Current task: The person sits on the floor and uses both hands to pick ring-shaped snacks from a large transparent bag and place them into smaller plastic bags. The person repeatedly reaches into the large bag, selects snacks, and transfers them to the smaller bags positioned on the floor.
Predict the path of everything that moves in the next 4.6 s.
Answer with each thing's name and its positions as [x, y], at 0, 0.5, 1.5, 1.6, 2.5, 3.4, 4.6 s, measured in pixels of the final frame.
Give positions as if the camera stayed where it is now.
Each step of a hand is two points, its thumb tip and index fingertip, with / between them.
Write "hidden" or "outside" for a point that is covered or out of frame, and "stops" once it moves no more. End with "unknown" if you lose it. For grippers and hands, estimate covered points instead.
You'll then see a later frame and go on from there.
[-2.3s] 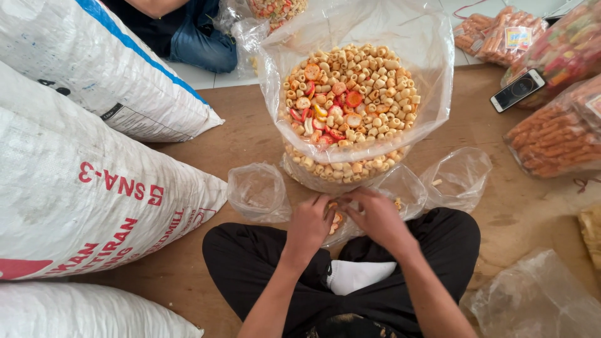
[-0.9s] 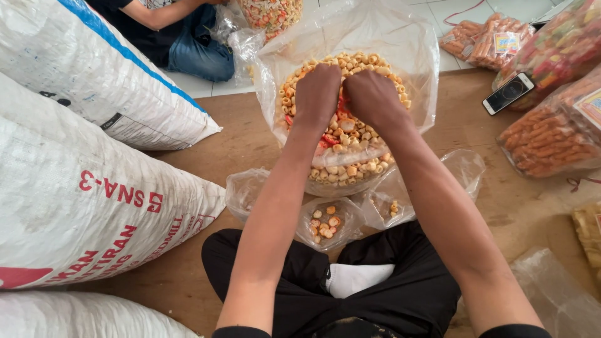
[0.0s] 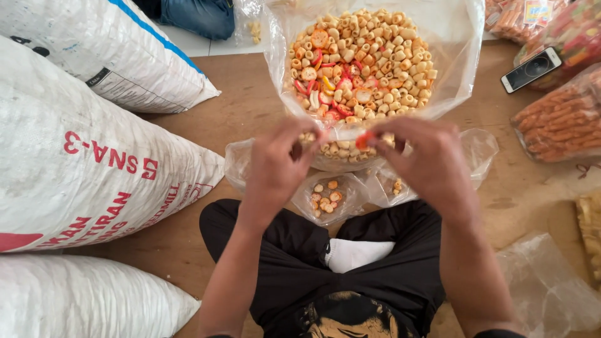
red round snack piece: [364, 140] [334, 199] hidden hidden hidden hidden hidden
left hand: [328, 142]/[322, 136] [317, 204]/[325, 194] [340, 104]/[338, 96] [331, 94]/[331, 94] [334, 84]/[335, 88] [402, 185]/[399, 182] [367, 87]/[367, 75]
right hand: [369, 139]/[366, 131] [338, 197]/[341, 199] [363, 99]/[363, 93] [354, 95]/[359, 88] [352, 88]/[358, 86] [411, 181]/[413, 178] [396, 97]/[401, 81]

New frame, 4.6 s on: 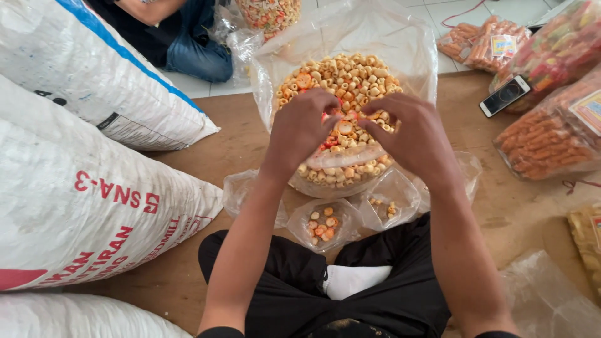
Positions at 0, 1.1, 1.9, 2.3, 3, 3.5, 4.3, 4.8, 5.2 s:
tan ring snack: hidden hidden [402, 182] [406, 201] hidden hidden hidden hidden hidden
yellow-edged round snack piece: [317, 120] [317, 120] [317, 120] [317, 120] [317, 120] [320, 120] [328, 120] [311, 211] hidden
left hand: [340, 119]/[340, 109] [311, 93]/[315, 100] [386, 209]/[389, 198] [389, 211]/[390, 208] [419, 207]/[423, 196] [310, 113]/[317, 113] [319, 123]/[322, 119] [309, 208]/[308, 209] [311, 231]/[313, 229]
right hand: [362, 127]/[365, 113] [346, 108]/[350, 101] [403, 188]/[409, 178] [405, 205]/[408, 200] [426, 191]/[430, 178] [353, 113]/[355, 105] [354, 120]/[352, 115] [335, 193]/[328, 178] [333, 227]/[332, 221]

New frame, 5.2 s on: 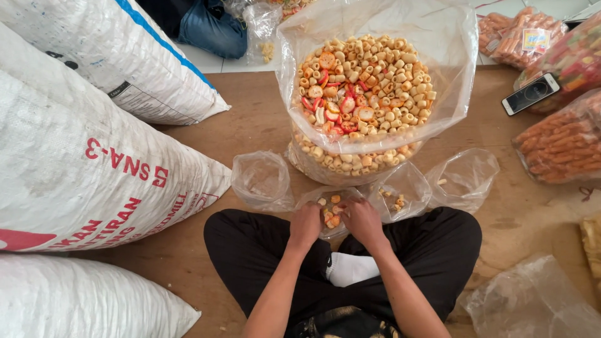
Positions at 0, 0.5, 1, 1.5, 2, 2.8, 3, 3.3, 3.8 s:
left hand: [319, 217]/[320, 215] [333, 210]/[333, 210] [365, 91]/[356, 101] [355, 85]/[355, 91] [353, 85]/[353, 91] [329, 220]/[329, 217] [328, 219]/[327, 217] [332, 214]/[335, 206] [355, 94]/[357, 88]
right hand: [341, 215]/[341, 209] [346, 216]/[344, 207] [383, 103]/[384, 95] [371, 105]/[374, 100] [373, 103]/[374, 103] [342, 219]/[344, 216] [344, 218]/[346, 216] [351, 214]/[352, 208] [373, 107]/[374, 100]

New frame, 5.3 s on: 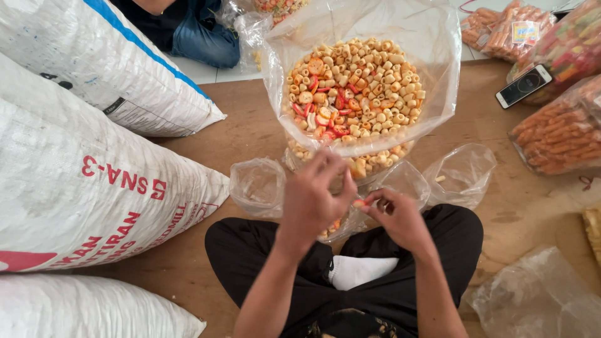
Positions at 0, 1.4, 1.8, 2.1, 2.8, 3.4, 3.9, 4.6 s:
left hand: [349, 177]/[351, 174] [317, 110]/[324, 113] [317, 97]/[323, 100] [314, 79]/[320, 74] [311, 209]/[312, 204] [324, 216]/[324, 211] [339, 157]/[340, 151] [327, 106]/[328, 112]
right hand: [362, 210]/[365, 203] [354, 97]/[353, 86] [344, 107]/[346, 104] [327, 127]/[324, 120] [339, 200]/[336, 192] [342, 217]/[343, 215] [368, 183]/[365, 171] [355, 100]/[355, 95]

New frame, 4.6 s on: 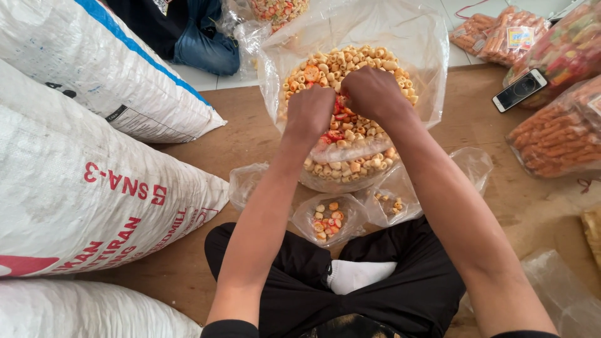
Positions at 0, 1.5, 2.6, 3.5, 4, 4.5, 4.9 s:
orange round snack piece: hidden hidden hidden [362, 107] [362, 213] hidden hidden
left hand: [326, 111]/[327, 117] [322, 223]/[322, 222] [325, 109]/[328, 106] [338, 106]/[339, 100] [338, 147]/[329, 141] [320, 222]/[317, 219] [320, 221]/[316, 219]
right hand: [353, 105]/[353, 101] [341, 220]/[337, 216] [352, 111]/[352, 106] [371, 111]/[371, 106] [368, 218]/[364, 213] [331, 220]/[333, 219] [340, 218]/[338, 210]

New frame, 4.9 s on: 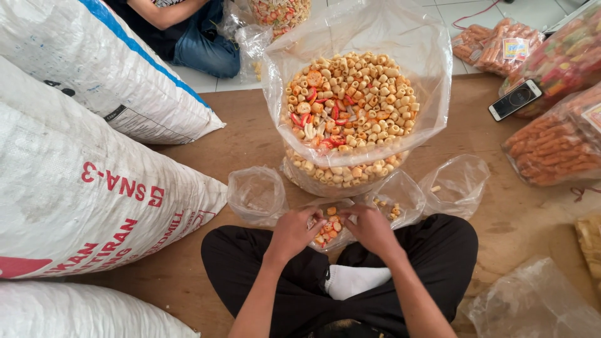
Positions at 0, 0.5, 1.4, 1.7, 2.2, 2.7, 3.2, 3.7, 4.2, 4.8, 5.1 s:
orange round snack piece: hidden hidden hidden [329, 191] [325, 220] hidden hidden hidden hidden hidden hidden
red round snack piece: hidden hidden hidden [361, 183] [336, 219] hidden hidden hidden hidden hidden hidden
red and white snack piece: hidden hidden hidden hidden hidden hidden hidden hidden [352, 91] [315, 227] [322, 222]
red-orange round snack piece: hidden hidden hidden hidden hidden hidden hidden hidden [360, 88] [341, 224] [336, 219]
left hand: [324, 223]/[320, 221] [334, 95]/[328, 96] [364, 63]/[362, 55] [331, 194]/[327, 183] [325, 219]/[326, 214] [327, 220]/[326, 214] [352, 133]/[353, 127] [342, 100]/[343, 101] [359, 91]/[352, 94] [313, 228]/[312, 222] [321, 224]/[322, 219]
right hand: [344, 221]/[341, 213] [370, 106]/[370, 95] [360, 88]/[363, 85] [364, 192]/[363, 186] [338, 223]/[338, 221] [347, 224]/[345, 220] [381, 148]/[375, 137] [358, 98]/[359, 92] [362, 91]/[366, 90] [348, 228]/[344, 225] [341, 220]/[340, 218]

